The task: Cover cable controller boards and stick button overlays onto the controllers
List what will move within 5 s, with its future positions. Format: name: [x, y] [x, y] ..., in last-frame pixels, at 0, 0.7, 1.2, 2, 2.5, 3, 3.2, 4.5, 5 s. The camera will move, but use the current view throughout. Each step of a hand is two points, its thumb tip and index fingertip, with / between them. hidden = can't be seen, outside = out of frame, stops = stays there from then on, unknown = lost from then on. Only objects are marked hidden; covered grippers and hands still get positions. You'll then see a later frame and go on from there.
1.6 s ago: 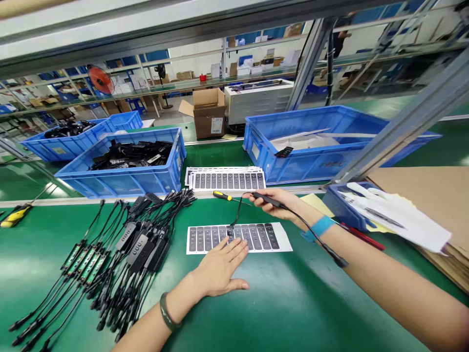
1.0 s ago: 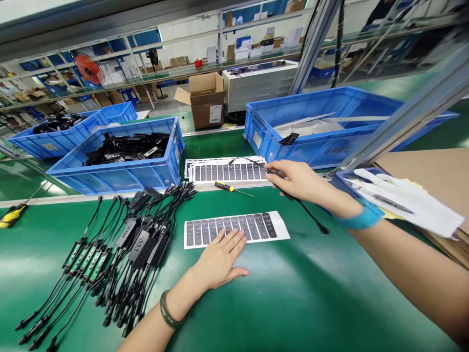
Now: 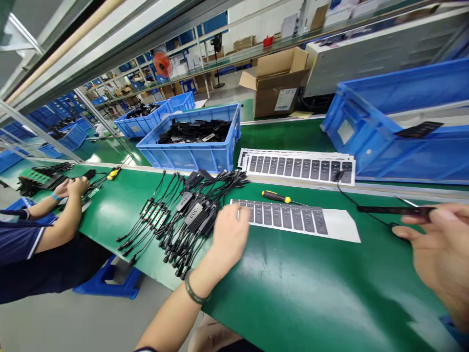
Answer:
black cable controller: hidden [250, 205] [318, 291] [342, 304] [344, 303] [345, 302] [349, 307] [432, 231] [457, 244]
black button overlay: [396, 210] [371, 226] [342, 302] [333, 305] [329, 303] [327, 302] [330, 304] hidden hidden
left hand: [245, 221]/[246, 212] [217, 210]/[218, 205] [330, 334]/[318, 279] [346, 346]/[332, 289] [347, 339]/[334, 292] [349, 339]/[329, 289] outside/[347, 311] [260, 239]/[257, 218] [259, 241]/[256, 220]
right hand: [412, 208]/[437, 212] [396, 226]/[401, 223] [341, 278]/[339, 275] [328, 283]/[322, 278] [325, 283]/[318, 276] [325, 281]/[330, 251] [306, 322]/[300, 259] [438, 228]/[420, 222] [321, 205]/[321, 210]

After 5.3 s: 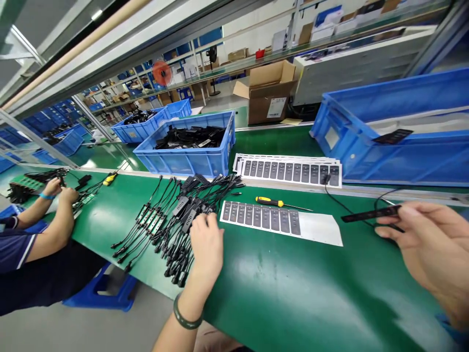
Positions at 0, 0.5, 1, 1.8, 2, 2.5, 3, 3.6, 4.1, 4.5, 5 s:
black cable controller: [199, 221] [229, 234] [297, 277] [299, 277] [301, 277] [301, 275] [306, 285] [468, 249] [428, 223] [427, 238] [427, 238]
black button overlay: [372, 214] [344, 254] [307, 279] [306, 278] [306, 278] [304, 276] [309, 285] outside hidden hidden hidden
black button overlay: [295, 224] [295, 224] [295, 224] [295, 224] [295, 224] [295, 224] [295, 224] [295, 224] [295, 224] [295, 221] [366, 223]
left hand: [218, 230]/[216, 218] [228, 237]/[227, 226] [310, 317]/[291, 258] [312, 314]/[291, 259] [312, 307]/[290, 259] [310, 307]/[289, 260] [309, 296]/[312, 299] [300, 285]/[294, 254] [252, 244]/[248, 222] [252, 246]/[248, 225] [193, 224]/[187, 218]
right hand: [386, 206]/[401, 210] [357, 238]/[352, 236] [293, 259]/[292, 255] [291, 261]/[290, 258] [291, 262]/[290, 258] [293, 262]/[292, 235] [296, 256]/[282, 262] [408, 231]/[382, 194] [404, 219]/[399, 216] [298, 209]/[297, 212] [383, 210]/[391, 216]

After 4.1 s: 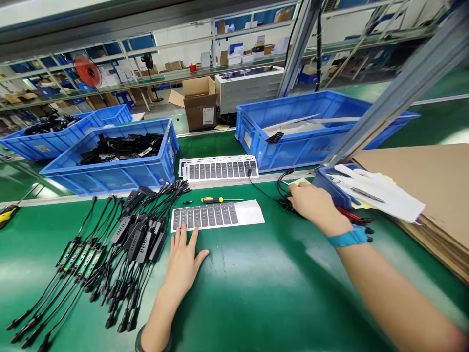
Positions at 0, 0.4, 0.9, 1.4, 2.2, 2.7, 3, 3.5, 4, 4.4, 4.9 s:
black cable controller: [296, 197] [298, 207] stops
black cable controller: hidden hidden [129, 247] [170, 244] [225, 270] [226, 271] [225, 271] [226, 272] [225, 273] [228, 276] [230, 270]
black button overlay: [233, 214] [233, 215] [268, 207] [233, 237] [226, 273] [226, 273] [226, 274] [227, 273] [225, 273] [228, 277] [230, 270]
left hand: [203, 248]/[198, 228] [204, 250]/[198, 230] [138, 249]/[130, 245] [176, 252]/[175, 245] [238, 299]/[230, 253] [238, 299]/[230, 254] [240, 299]/[231, 253] [240, 292]/[233, 251] [238, 291]/[234, 258] [237, 285]/[243, 282] [231, 268]/[244, 271]
right hand: [289, 195]/[288, 194] [233, 204]/[233, 206] [274, 194]/[280, 197] [245, 226]/[244, 225] [223, 252]/[225, 252] [223, 252]/[225, 252] [223, 252]/[225, 253] [222, 254]/[223, 252] [223, 262]/[227, 228] [225, 251]/[217, 252] [231, 255]/[222, 235]

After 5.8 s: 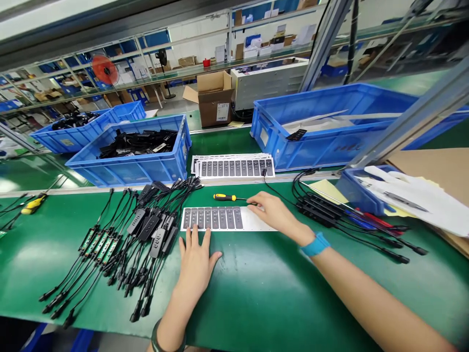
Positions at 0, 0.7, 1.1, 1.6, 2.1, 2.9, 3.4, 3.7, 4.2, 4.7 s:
black cable controller: hidden [147, 245] [162, 249] [224, 269] [227, 273] [228, 275] [229, 275] [230, 274] stops
black button overlay: [249, 203] [262, 220] [238, 245] [228, 274] [239, 267] [230, 278] stops
left hand: [214, 250]/[208, 229] [163, 250]/[152, 240] [172, 242]/[172, 237] [248, 297]/[236, 246] [243, 289]/[239, 254] [250, 302]/[242, 254] [250, 300]/[241, 253] [252, 299]/[241, 252] [251, 298]/[241, 251] [250, 293]/[241, 251]
right hand: [251, 205]/[247, 203] [277, 207]/[282, 203] [259, 224]/[259, 224] [233, 250]/[236, 250] [241, 242]/[242, 239] [230, 255]/[230, 252] [232, 256]/[232, 253] stops

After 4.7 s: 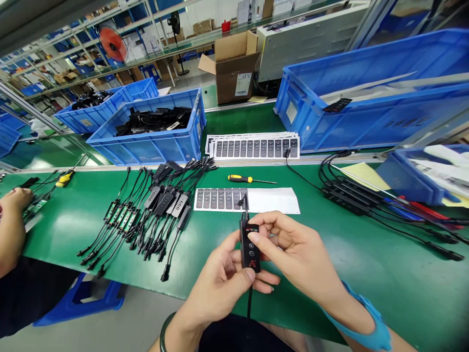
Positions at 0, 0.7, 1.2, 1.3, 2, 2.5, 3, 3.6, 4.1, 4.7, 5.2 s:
black cable controller: [249, 247] [250, 249] [248, 250] [248, 251] [354, 202] [367, 181] [357, 186] hidden hidden hidden hidden
black cable controller: [183, 217] [183, 217] [183, 217] [183, 217] [183, 217] [183, 217] [183, 217] [185, 214] [232, 235] [241, 241] [241, 241]
black button overlay: [251, 248] [252, 249] [249, 247] [249, 247] [328, 203] hidden hidden hidden hidden hidden hidden
black button overlay: [245, 198] [245, 198] [245, 198] [245, 198] [245, 198] [245, 198] [244, 199] [267, 207] [245, 238] [244, 245] [242, 243]
left hand: [265, 267]/[257, 229] [269, 270]/[261, 231] [283, 299]/[268, 250] [272, 278]/[267, 262] [260, 254]/[257, 223] [224, 228]/[220, 209] [226, 230]/[221, 211] [185, 220]/[186, 212] [247, 261]/[239, 223] [253, 268]/[246, 227] [254, 266]/[247, 227]
right hand: [250, 232]/[248, 228] [249, 233]/[248, 229] [239, 265]/[232, 223] [235, 247]/[237, 241] [328, 186]/[308, 160] [353, 173]/[350, 176] [247, 191]/[247, 194] [280, 199]/[283, 203] [249, 219]/[255, 221] [241, 228]/[252, 228] [239, 227]/[250, 226]

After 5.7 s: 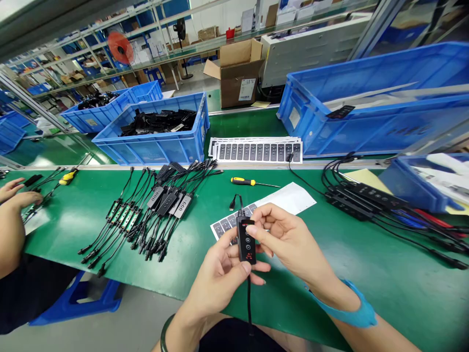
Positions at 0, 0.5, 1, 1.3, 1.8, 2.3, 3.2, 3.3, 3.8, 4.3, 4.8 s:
black cable controller: [246, 241] [247, 241] [245, 239] [246, 234] [247, 234] [383, 152] [379, 193] stops
black cable controller: hidden hidden hidden hidden hidden hidden hidden [173, 215] [203, 211] [243, 228] [245, 229]
black button overlay: [248, 242] [250, 242] [247, 240] [247, 235] [249, 233] [294, 219] [379, 192] stops
black button overlay: [242, 202] [242, 202] [242, 202] [242, 202] [242, 202] [242, 202] [284, 187] [289, 193] [260, 209] [246, 229] [247, 229]
left hand: [260, 262]/[253, 227] [261, 258]/[252, 225] [258, 256]/[248, 224] [262, 253]/[261, 244] [252, 234]/[259, 235] [255, 267]/[258, 240] [205, 227]/[207, 216] [187, 218]/[183, 211] [209, 215]/[206, 210] [255, 250]/[246, 223] [256, 248]/[246, 223]
right hand: [244, 225]/[254, 226] [246, 226]/[253, 226] [245, 227]/[250, 206] [235, 234]/[234, 220] [247, 231]/[235, 217] [383, 158]/[371, 146] [299, 178]/[302, 181] [306, 181]/[307, 186] [271, 197]/[272, 199] [243, 214]/[245, 211] [242, 217]/[244, 214]

